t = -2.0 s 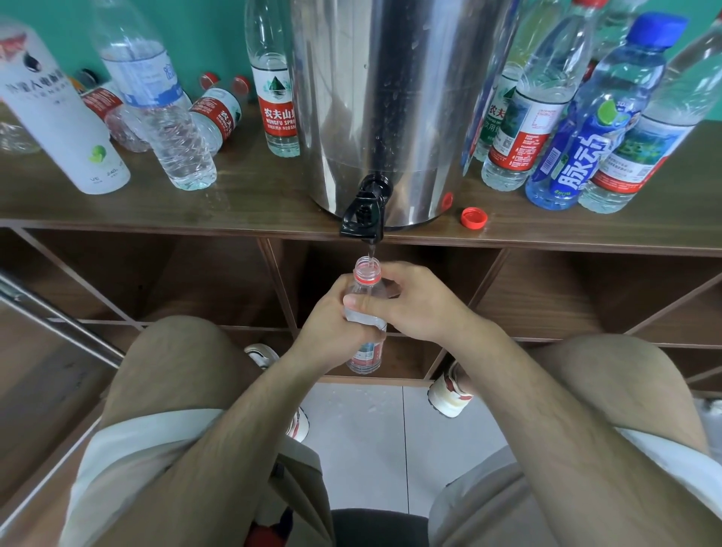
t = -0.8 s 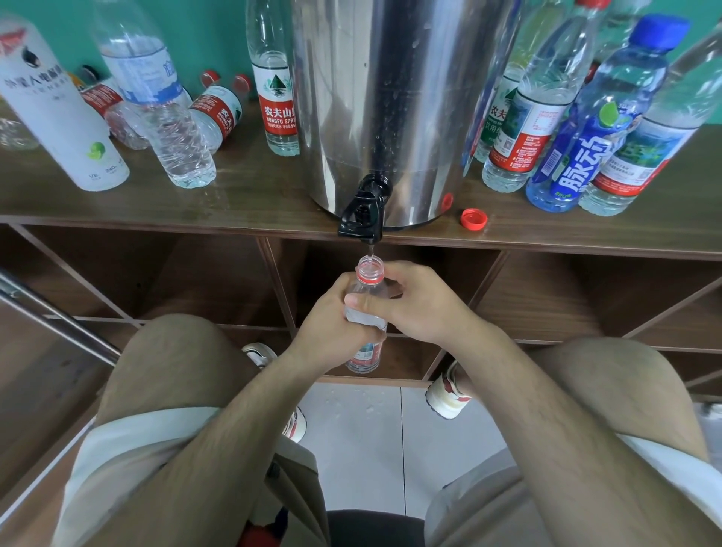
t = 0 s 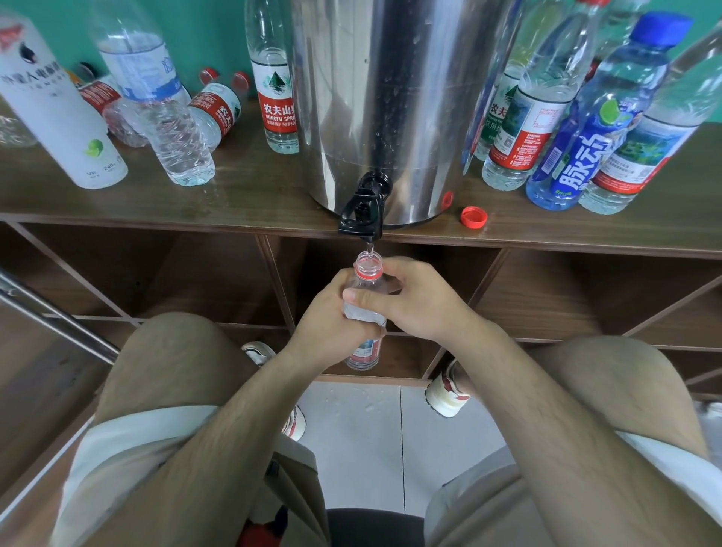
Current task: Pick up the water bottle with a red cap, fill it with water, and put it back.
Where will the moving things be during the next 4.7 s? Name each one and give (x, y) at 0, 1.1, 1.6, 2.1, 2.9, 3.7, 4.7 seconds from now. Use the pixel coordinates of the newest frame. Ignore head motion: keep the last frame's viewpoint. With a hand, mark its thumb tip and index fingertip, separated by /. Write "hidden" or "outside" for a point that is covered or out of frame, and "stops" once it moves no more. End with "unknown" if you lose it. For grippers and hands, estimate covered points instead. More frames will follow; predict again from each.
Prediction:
left hand: (384, 326)/(371, 276) (383, 328)/(371, 279) (382, 328)/(371, 280) (383, 328)/(372, 279) (381, 327)/(371, 279) (391, 315)/(374, 279) (394, 312)/(369, 277)
right hand: (349, 290)/(349, 281) (347, 291)/(348, 282) (348, 290)/(348, 281) (347, 291)/(348, 282) (348, 283)/(346, 276) (351, 273)/(353, 272) (409, 236)/(416, 219)

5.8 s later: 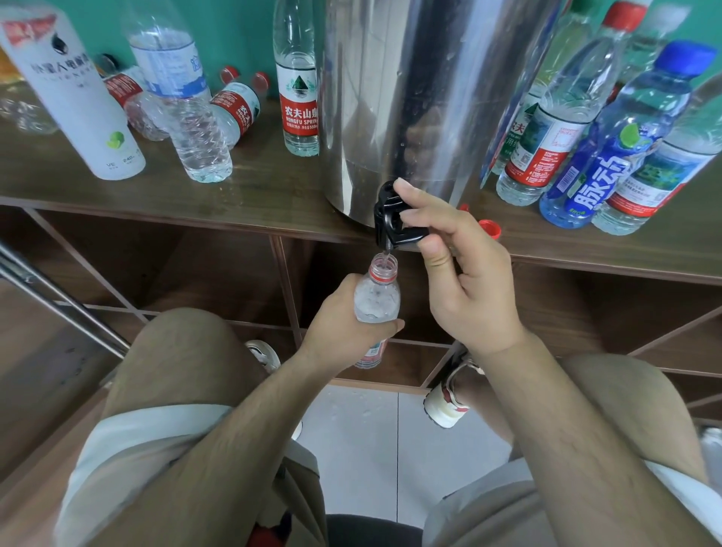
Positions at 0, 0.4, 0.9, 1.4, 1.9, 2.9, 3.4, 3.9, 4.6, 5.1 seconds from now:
red bottle cap: (489, 230) (489, 230) (489, 230) (489, 230) (489, 230) (489, 230) (489, 230) (489, 230) (480, 226) (444, 281)
black dispenser tap lever: (400, 222) (400, 223) (400, 224) (399, 223) (399, 224) (398, 223) (399, 221) (390, 174) stops
right hand: (423, 230)/(402, 212) (416, 237)/(402, 212) (417, 235)/(401, 214) (418, 234)/(400, 215) (419, 231)/(400, 216) (421, 230)/(401, 212) (424, 226)/(404, 212) (415, 200)/(401, 195) (476, 230)/(499, 215) (434, 299)/(451, 281)

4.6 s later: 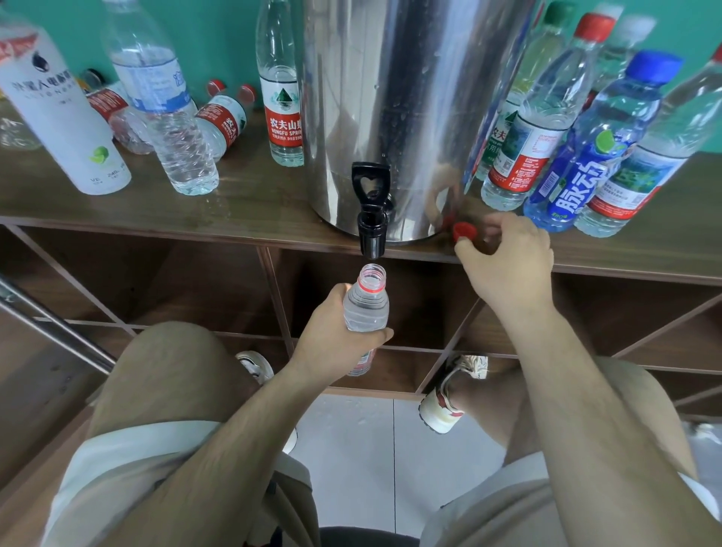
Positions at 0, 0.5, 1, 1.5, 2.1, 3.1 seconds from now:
clear water bottle with red label: (365, 319) (369, 319) (371, 328) (374, 338) (401, 340) (211, 138)
red bottle cap: (465, 232) (429, 288) (397, 297) (404, 298) (440, 303) outside
left hand: (390, 327)/(365, 295) (390, 333)/(370, 300) (387, 347)/(373, 314) (396, 362)/(383, 331) (422, 364)/(386, 322) (260, 123)/(229, 102)
right hand: (461, 236)/(484, 221) (422, 306)/(438, 287) (403, 308)/(389, 281) (392, 303)/(409, 288) (423, 284)/(451, 324) (179, 13)/(250, 55)

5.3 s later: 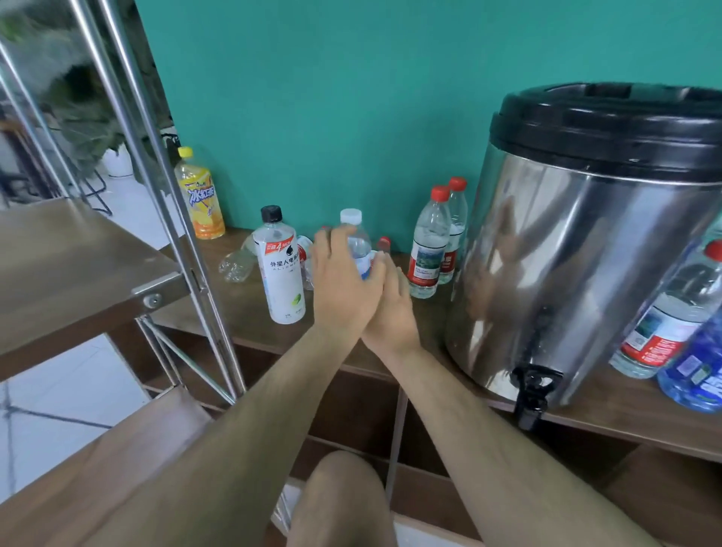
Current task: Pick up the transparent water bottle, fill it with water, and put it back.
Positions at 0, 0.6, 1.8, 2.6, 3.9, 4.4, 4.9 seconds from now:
black dispenser tap lever: (539, 381) (539, 381) (539, 381) (539, 381) (535, 375) (527, 414) (527, 414)
transparent bottle with pale blue label: (358, 259) (374, 321) (514, 530) (494, 512) (504, 472) (501, 467) (497, 472)
white bottle cap: (351, 217) (375, 257) hidden hidden hidden hidden (611, 421)
left hand: (377, 255)/(355, 231) (399, 310)/(371, 278) outside/(541, 519) (536, 524)/(533, 473) (549, 471)/(517, 416) (545, 469)/(517, 418) (538, 481)/(511, 426)
right hand: (356, 298)/(381, 255) (368, 352)/(388, 299) (541, 470)/(524, 445) (618, 424)/(603, 408) (525, 383)/(515, 377) (557, 447)/(564, 402) (512, 449)/(512, 429)

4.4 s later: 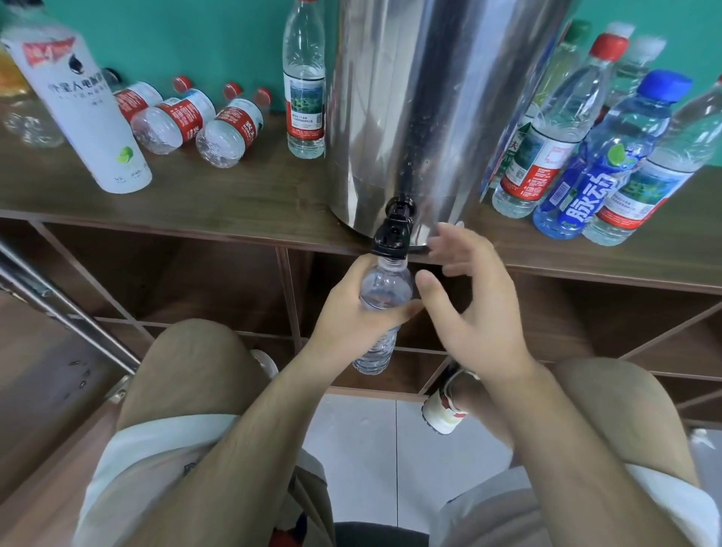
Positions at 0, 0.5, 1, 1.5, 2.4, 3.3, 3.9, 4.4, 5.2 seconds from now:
transparent bottle with pale blue label: (381, 312) (380, 318) (380, 326) stops
left hand: (419, 304)/(397, 262) (413, 316)/(393, 272) (402, 326)/(387, 285) stops
right hand: (422, 272)/(435, 229) (388, 290)/(390, 272) (387, 297)/(387, 282) stops

